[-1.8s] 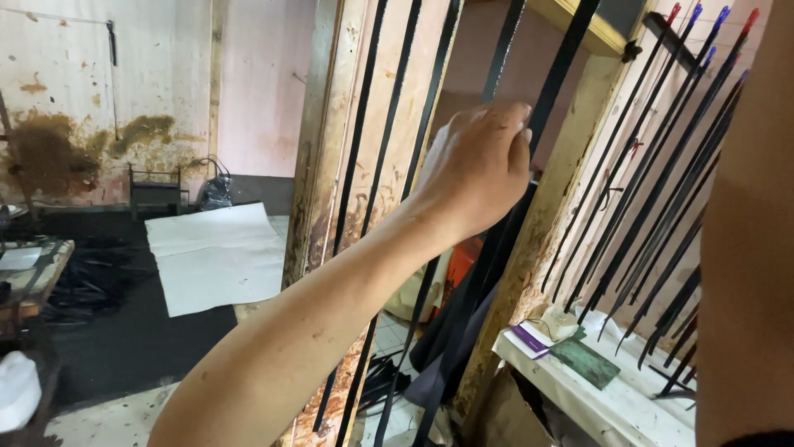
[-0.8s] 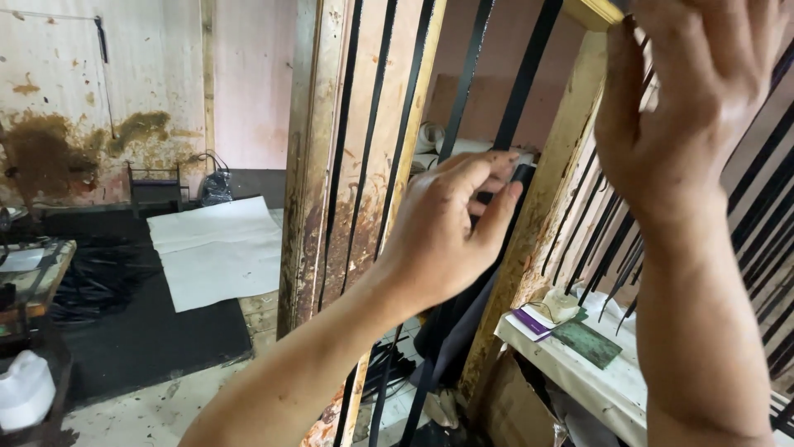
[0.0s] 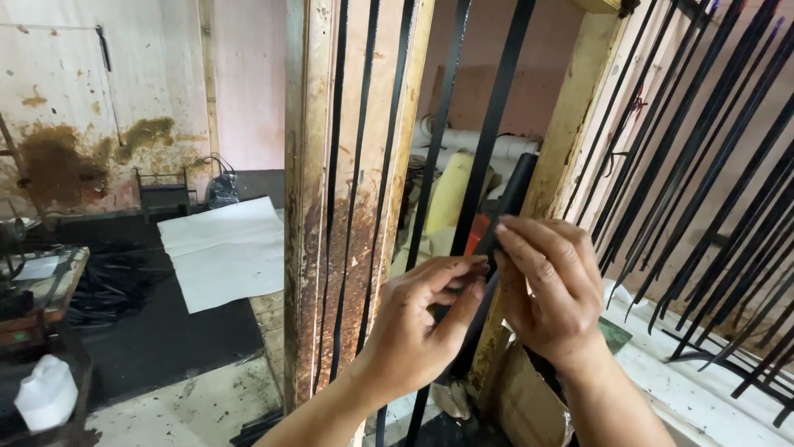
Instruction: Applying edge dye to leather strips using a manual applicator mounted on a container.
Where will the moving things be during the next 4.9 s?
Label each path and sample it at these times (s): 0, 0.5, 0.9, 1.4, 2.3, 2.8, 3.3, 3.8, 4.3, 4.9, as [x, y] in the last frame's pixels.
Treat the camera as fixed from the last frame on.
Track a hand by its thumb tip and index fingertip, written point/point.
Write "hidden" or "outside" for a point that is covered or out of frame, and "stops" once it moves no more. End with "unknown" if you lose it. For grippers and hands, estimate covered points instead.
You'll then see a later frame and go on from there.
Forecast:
left hand: [484, 294]/[489, 264] [491, 328]/[502, 298] [498, 350]/[508, 322] [509, 369]/[516, 349] [534, 416]/[532, 391] [562, 443]/[556, 418] outside/[596, 441] outside outside outside
right hand: [498, 246]/[502, 232] [502, 296]/[502, 279] [506, 335]/[503, 317] [521, 366]/[521, 344] [556, 405]/[554, 390] [589, 436]/[585, 418] outside outside outside outside

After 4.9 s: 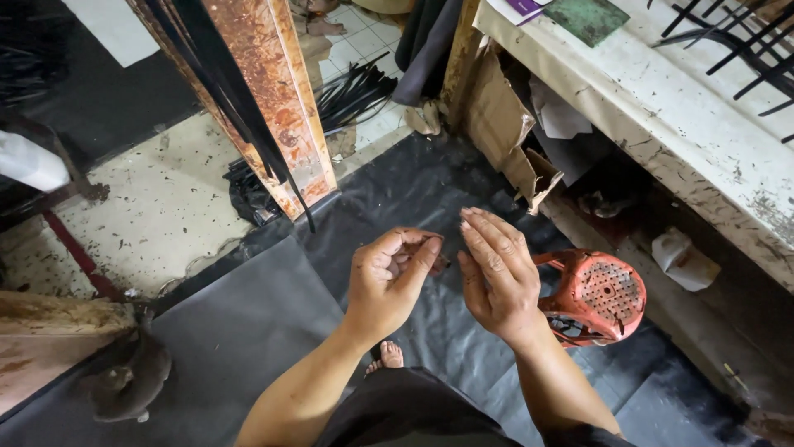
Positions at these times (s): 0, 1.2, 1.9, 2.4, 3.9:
left hand: [435, 241]/[440, 240] [704, 210]/[692, 222] outside outside outside
right hand: [462, 249]/[459, 228] [746, 217]/[757, 196] outside outside outside

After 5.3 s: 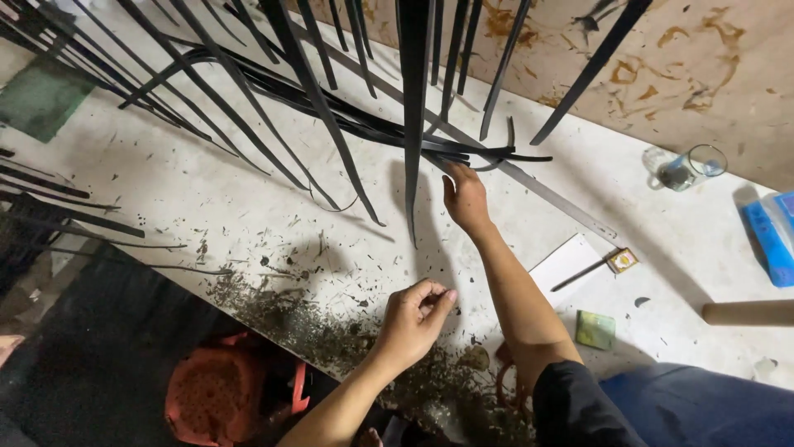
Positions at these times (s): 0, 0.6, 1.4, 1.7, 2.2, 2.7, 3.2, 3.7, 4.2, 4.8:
black leather strip: [366, 129] [370, 127] [446, 168] [480, 205] [503, 358] outside outside outside outside outside
left hand: [454, 298]/[453, 306] [449, 282]/[450, 288] [468, 313]/[468, 316] [505, 340]/[505, 342] [588, 393]/[619, 397] outside outside outside outside outside
right hand: [447, 178]/[443, 163] [441, 160]/[431, 143] [491, 198]/[494, 197] [542, 271]/[548, 265] [626, 439]/[644, 437] outside outside outside outside outside

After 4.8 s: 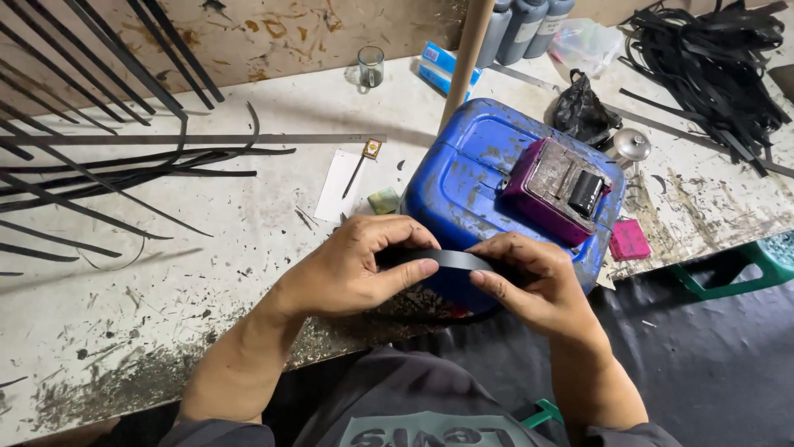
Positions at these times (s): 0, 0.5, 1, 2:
black leather strip: [452, 260] [436, 258] [460, 253] [601, 155]
left hand: [433, 264]/[438, 258] [429, 262]/[432, 254] [437, 239]/[432, 234] [575, 141]/[552, 138]
right hand: [469, 275]/[478, 262] [455, 275]/[463, 260] [482, 275]/[475, 259] [634, 200]/[641, 180]

